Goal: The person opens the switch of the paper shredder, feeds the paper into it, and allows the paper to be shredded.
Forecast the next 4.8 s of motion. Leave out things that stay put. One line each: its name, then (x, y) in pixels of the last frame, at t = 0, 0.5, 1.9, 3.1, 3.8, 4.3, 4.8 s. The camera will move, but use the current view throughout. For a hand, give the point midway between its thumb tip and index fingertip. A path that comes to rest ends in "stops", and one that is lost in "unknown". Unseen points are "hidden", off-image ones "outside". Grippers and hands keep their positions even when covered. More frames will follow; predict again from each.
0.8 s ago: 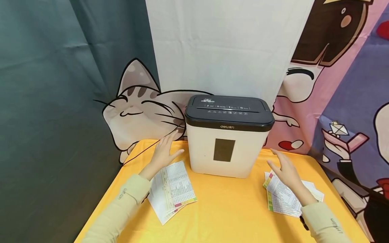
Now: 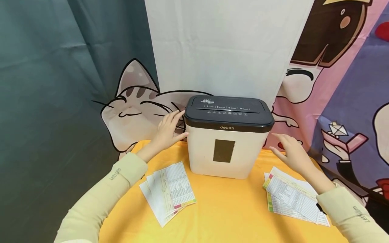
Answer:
left hand: (186, 123) (191, 116) (211, 106) (216, 103) stops
right hand: (272, 142) (271, 121) (250, 109) stops

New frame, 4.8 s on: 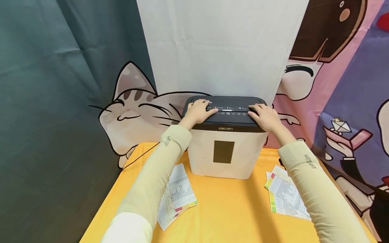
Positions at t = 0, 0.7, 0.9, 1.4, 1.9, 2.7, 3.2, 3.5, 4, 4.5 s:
left hand: (213, 104) (210, 101) (209, 102) (205, 105) (206, 114) (187, 133) (191, 163) (186, 169) (180, 174) (173, 177)
right hand: (249, 109) (249, 109) (250, 109) (254, 111) (261, 116) (262, 128) (240, 149) (232, 158) (221, 174) (208, 191)

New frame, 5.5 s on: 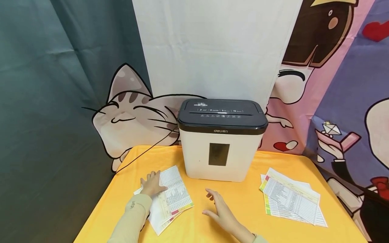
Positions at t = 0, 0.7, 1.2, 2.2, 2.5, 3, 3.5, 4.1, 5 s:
printed paper sheet with colored edge: (173, 190) (172, 191) (173, 186) (187, 179) (191, 179) (201, 176) (203, 172) (205, 165) (211, 145)
left hand: (162, 181) (158, 177) (156, 176) (163, 175) (169, 177) (177, 176) (179, 174) (181, 169) (186, 150)
right hand: (203, 201) (205, 203) (210, 203) (214, 190) (213, 189) (215, 185) (219, 181) (225, 173) (231, 154)

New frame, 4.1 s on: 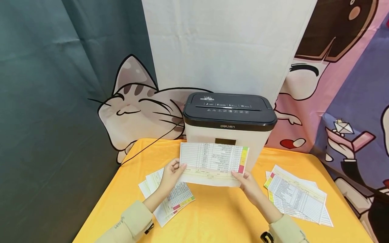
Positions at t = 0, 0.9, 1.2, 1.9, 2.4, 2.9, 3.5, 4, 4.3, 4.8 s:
printed paper sheet with colored edge: (213, 164) (220, 145) (223, 140) (232, 129) (233, 108) (235, 97) (235, 89) (233, 93) stops
left hand: (185, 164) (191, 146) (194, 142) (200, 129) (202, 109) (205, 101) (207, 87) (206, 90) stops
right hand: (231, 170) (237, 151) (242, 146) (249, 135) (253, 114) (260, 104) (262, 96) (260, 98) stops

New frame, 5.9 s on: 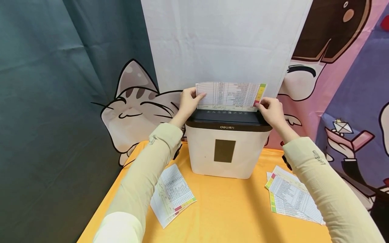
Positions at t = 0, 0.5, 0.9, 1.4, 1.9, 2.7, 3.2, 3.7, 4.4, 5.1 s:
printed paper sheet with colored edge: (229, 97) (230, 98) (228, 101) (227, 105) (226, 109) hidden hidden hidden hidden hidden
left hand: (205, 91) (207, 95) (205, 97) (204, 100) (203, 100) (191, 105) (179, 121) (172, 136) (167, 150) (163, 166)
right hand: (257, 103) (257, 101) (256, 103) (255, 105) (253, 105) (250, 112) (243, 123) (236, 144) (226, 163) (206, 183)

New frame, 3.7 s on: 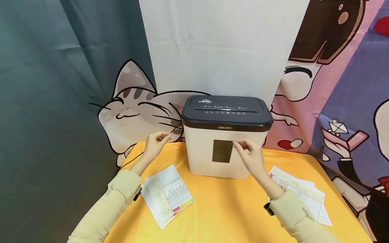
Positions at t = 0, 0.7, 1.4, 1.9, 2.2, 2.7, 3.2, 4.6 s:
left hand: (170, 136) (165, 150) (161, 167) (161, 173) (158, 176) (159, 179) (157, 177) (154, 179)
right hand: (235, 144) (224, 163) (204, 183) (196, 195) (197, 196) (196, 196) (195, 196) (202, 191)

